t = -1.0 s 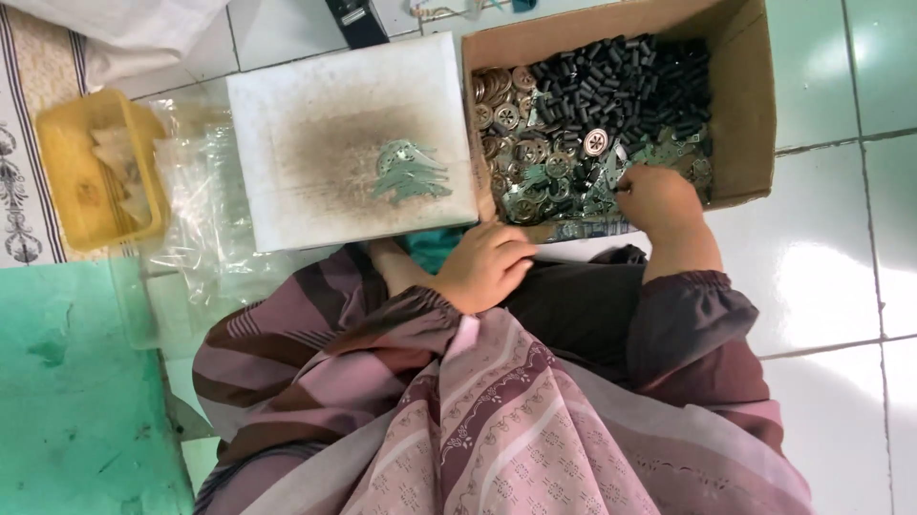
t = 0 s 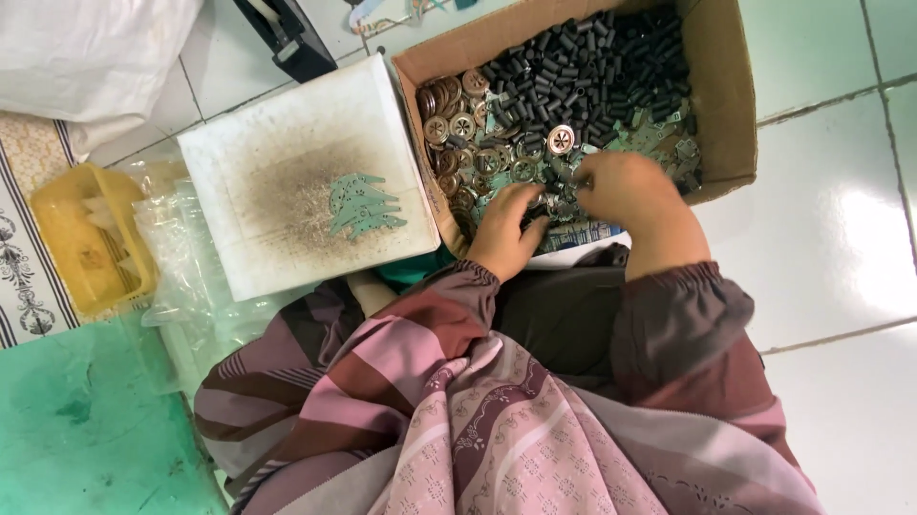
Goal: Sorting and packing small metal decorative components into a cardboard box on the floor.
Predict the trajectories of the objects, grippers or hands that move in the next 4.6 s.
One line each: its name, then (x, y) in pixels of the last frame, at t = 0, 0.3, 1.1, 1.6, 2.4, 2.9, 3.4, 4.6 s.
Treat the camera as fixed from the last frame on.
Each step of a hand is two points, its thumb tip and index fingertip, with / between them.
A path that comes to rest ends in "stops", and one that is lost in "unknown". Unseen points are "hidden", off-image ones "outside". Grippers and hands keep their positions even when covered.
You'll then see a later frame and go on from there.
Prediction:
flat tapered silver metal piece: (562, 187) (536, 207) hidden hidden hidden hidden (319, 238) hidden
flat tapered silver metal piece: hidden hidden hidden hidden hidden (520, 217) (370, 187) hidden
left hand: (543, 213)/(543, 184) (535, 214)/(539, 206) (537, 213)/(541, 212) (540, 217)/(545, 215) (539, 217)/(544, 218) (505, 221)/(509, 226) (331, 259)/(323, 246) (537, 266)/(537, 228)
right hand: (582, 194)/(587, 184) (559, 208)/(555, 210) (615, 159)/(621, 136) (618, 165)/(610, 150) (600, 190)/(623, 173) (533, 222)/(527, 215) (394, 198)/(387, 185) (669, 138)/(658, 121)

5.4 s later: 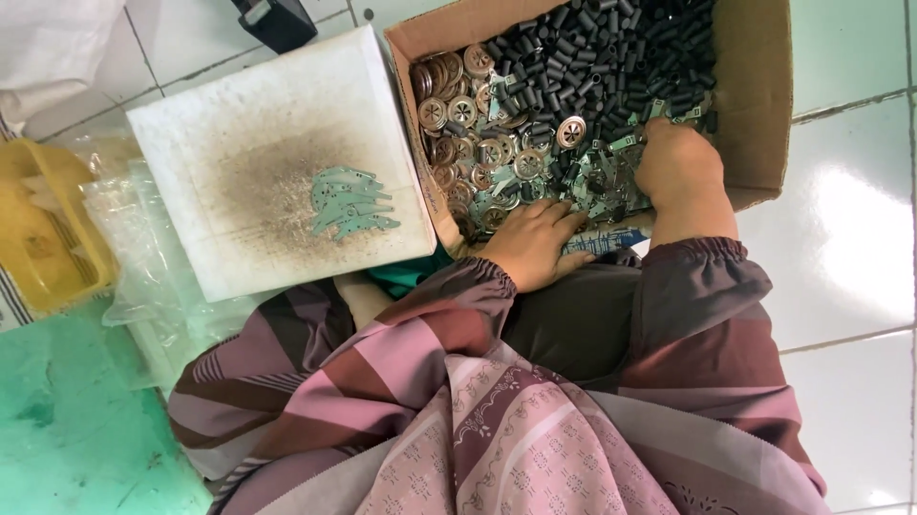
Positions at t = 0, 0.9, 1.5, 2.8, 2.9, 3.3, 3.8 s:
left hand: (590, 251)/(583, 214) (579, 253)/(573, 221) (496, 274)/(489, 244) (463, 335)/(451, 310) (491, 329)/(483, 303) (484, 324)/(474, 303) (461, 350)/(455, 326)
right hand: (658, 158)/(654, 131) (623, 181)/(622, 175) (523, 224)/(504, 208) (554, 247)/(552, 227) (557, 238)/(560, 224) (544, 245)/(552, 232) (513, 280)/(517, 257)

